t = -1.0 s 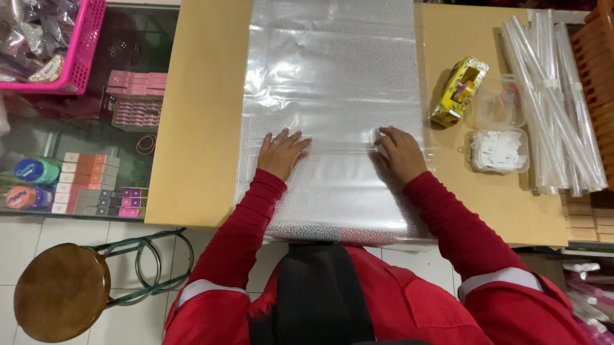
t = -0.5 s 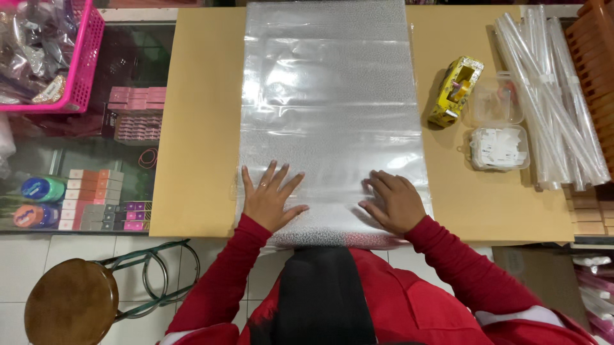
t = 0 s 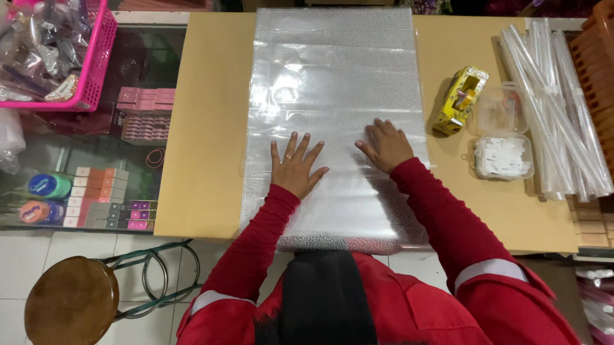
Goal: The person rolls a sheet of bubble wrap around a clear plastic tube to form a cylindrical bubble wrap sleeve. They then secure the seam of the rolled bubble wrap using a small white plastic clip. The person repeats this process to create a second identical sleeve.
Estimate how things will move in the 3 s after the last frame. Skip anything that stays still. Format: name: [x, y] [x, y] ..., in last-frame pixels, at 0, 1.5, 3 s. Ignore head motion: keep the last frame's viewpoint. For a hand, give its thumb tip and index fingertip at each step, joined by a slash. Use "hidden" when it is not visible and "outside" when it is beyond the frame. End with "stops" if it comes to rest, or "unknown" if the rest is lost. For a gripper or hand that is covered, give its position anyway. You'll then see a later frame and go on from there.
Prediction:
left hand: [327, 168]/[322, 144] [318, 158]/[313, 136] [305, 162]/[299, 162]
right hand: [357, 142]/[368, 129] [356, 164]/[359, 148] [390, 163]/[392, 163]

